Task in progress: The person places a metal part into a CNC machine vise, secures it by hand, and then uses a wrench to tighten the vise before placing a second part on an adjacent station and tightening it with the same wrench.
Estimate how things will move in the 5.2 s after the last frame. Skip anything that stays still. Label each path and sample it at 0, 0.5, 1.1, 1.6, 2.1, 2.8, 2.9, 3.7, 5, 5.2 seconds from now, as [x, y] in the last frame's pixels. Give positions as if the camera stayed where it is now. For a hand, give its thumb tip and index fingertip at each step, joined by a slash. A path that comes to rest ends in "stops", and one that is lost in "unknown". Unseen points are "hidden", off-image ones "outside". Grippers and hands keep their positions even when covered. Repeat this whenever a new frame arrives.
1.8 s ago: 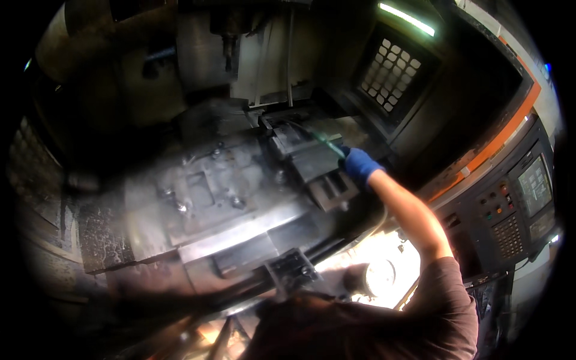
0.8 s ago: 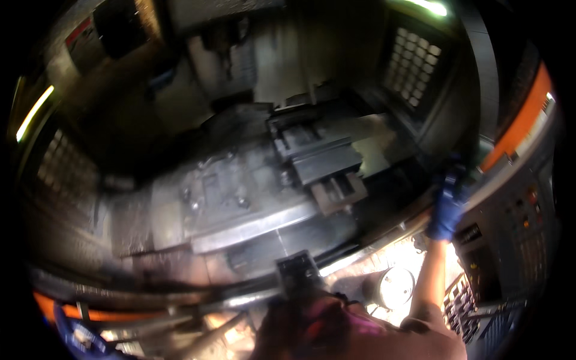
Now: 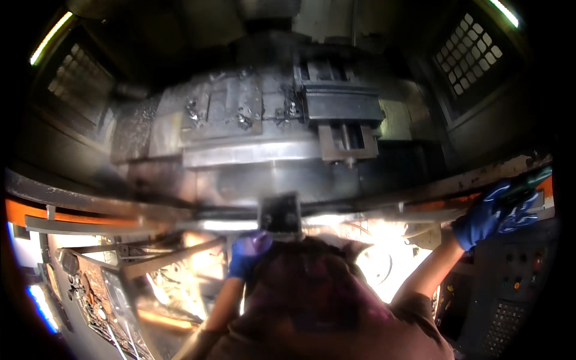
green air blow gun: [526, 185] [483, 182] [483, 182] hidden hidden hidden hidden hidden hidden hidden
dark metal plate with two round holes: [280, 214] [279, 215] [283, 214] [228, 172] [219, 175] [229, 106] [229, 105] [229, 102] [225, 103] [223, 96]
left hand: [271, 242]/[264, 234] [289, 237]/[295, 223] [285, 221]/[290, 205] [187, 185]/[178, 151] [192, 178]/[195, 175] [210, 107]/[209, 106] [210, 106]/[208, 104] [216, 104]/[210, 97] [219, 95]/[210, 87] [220, 94]/[208, 89]
right hand: [508, 184]/[528, 188] [373, 277]/[373, 274] [354, 264]/[361, 256] [284, 163]/[286, 149] [243, 155]/[245, 152] [245, 95]/[253, 88] [245, 95]/[252, 88] [249, 87]/[247, 82] [232, 110]/[230, 96] [233, 103]/[231, 91]

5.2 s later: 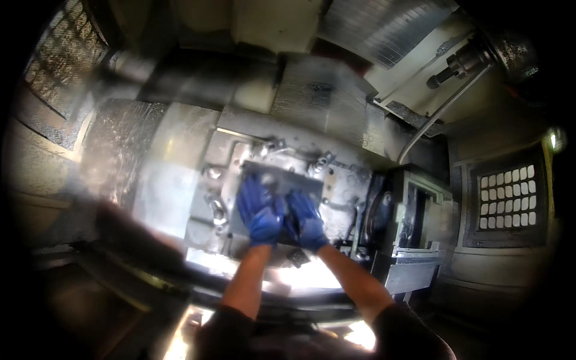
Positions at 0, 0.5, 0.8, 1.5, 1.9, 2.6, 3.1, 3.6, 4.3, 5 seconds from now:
left hand: [277, 193]/[259, 175] [271, 198]/[250, 184] stops
right hand: [292, 215]/[295, 193] [317, 167]/[304, 157] [316, 167]/[304, 166] [322, 166]/[308, 155] [320, 168]/[331, 166] [324, 164]/[333, 162] [317, 161]/[329, 166] [276, 154]/[279, 144] [273, 153]/[257, 150] [271, 154]/[280, 140]

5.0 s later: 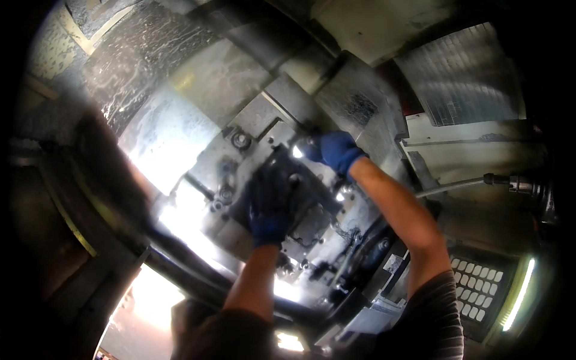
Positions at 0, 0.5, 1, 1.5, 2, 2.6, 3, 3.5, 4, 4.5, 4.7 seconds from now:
steel strap clamp with nut: [226, 183] [226, 183] [224, 183] [223, 183] [222, 183] [225, 189] [226, 194] [228, 195] [230, 196] [222, 186] [225, 187]
left hand: [294, 196]/[280, 171] [291, 196]/[277, 172] [264, 199]/[281, 179] [218, 193]/[232, 176] [217, 195]/[227, 175] [221, 195]/[235, 174] [233, 194]/[226, 183] [231, 193]/[225, 184] [229, 196]/[230, 181] [210, 191]/[228, 167] [214, 193]/[231, 172]
right hand: [306, 150]/[320, 140] [300, 135]/[311, 140] [302, 168]/[308, 168] [277, 241]/[289, 228] [277, 240]/[286, 226] [277, 239]/[286, 224] [277, 238]/[286, 222] [276, 237]/[285, 222] stops

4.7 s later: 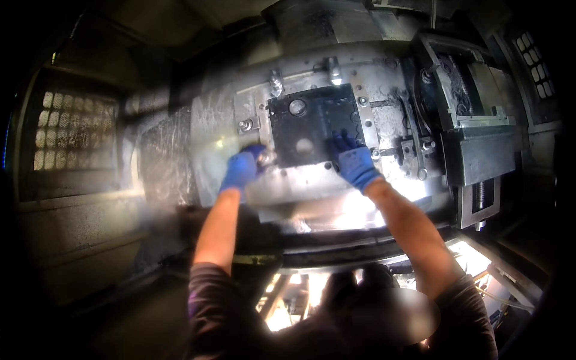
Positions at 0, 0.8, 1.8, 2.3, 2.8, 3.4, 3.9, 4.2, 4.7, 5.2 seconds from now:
left hand: [267, 169]/[264, 147] [268, 156]/[255, 147] [268, 154]/[262, 157] [300, 164]/[296, 166] [349, 180]/[360, 175] [346, 163]/[362, 152] [345, 169]/[359, 158] [342, 165]/[358, 156] [343, 167]/[355, 163] [432, 150]/[425, 133]
right hand: [334, 159]/[330, 141] [334, 160]/[332, 140] [370, 152]/[371, 136] [353, 165]/[363, 159] [355, 168]/[367, 159] [362, 161]/[366, 146] [356, 164]/[359, 164] [352, 166]/[358, 164] [344, 161]/[347, 162] [483, 101]/[482, 101]

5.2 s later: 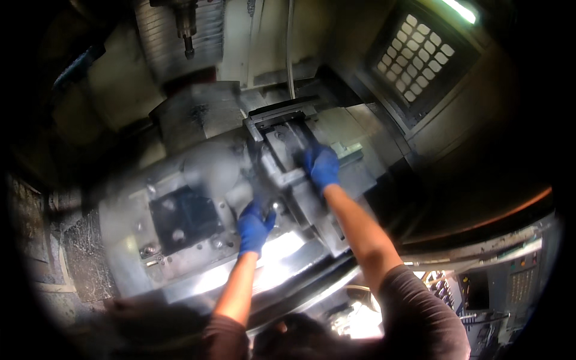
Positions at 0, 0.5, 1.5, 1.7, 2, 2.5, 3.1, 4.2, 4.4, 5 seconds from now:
left hand: [273, 209]/[264, 199] [270, 198]/[270, 191] [269, 198]/[265, 189] [268, 202]/[268, 192] [265, 197]/[264, 190] [261, 194]/[262, 183] [249, 143]/[252, 140] [245, 152]/[250, 151] [223, 184]/[231, 176] outside
right hand: [308, 149]/[310, 149] [300, 155]/[303, 163] [297, 157]/[302, 165] [297, 159]/[301, 165] [298, 159]/[302, 166] [297, 161]/[300, 167] [300, 160]/[303, 165] [299, 159]/[305, 164] [297, 155]/[303, 163] [301, 118]/[296, 109]

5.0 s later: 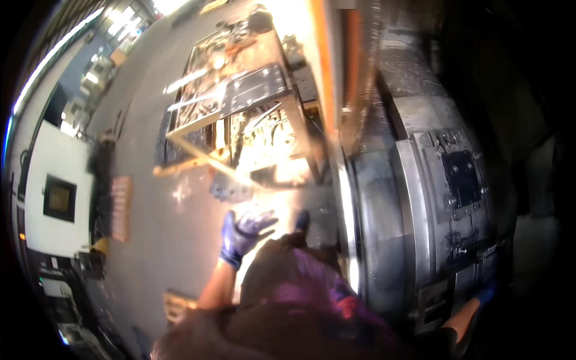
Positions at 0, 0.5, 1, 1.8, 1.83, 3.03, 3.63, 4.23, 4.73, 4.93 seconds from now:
gray ribbed cast metal plate: [231, 187] [231, 187] [231, 187] [231, 187] [231, 187] [236, 193] [198, 184] [235, 249] [308, 237] [328, 226]
left hand: [237, 208]/[263, 205] [225, 227]/[230, 235] [193, 208]/[196, 214] [203, 209]/[203, 207] [205, 213]/[206, 210] [255, 206]/[253, 201] [192, 203]/[202, 196] [210, 237]/[232, 233] [288, 182]/[305, 183] [326, 173]/[332, 177]
right hand: [493, 281]/[499, 277] [319, 234]/[319, 230] [273, 196]/[278, 197] [317, 261]/[318, 265] [316, 268]/[317, 271] [242, 215]/[245, 215] [258, 301]/[261, 302] [260, 272]/[284, 268] [303, 281]/[313, 271] [324, 270]/[333, 262]

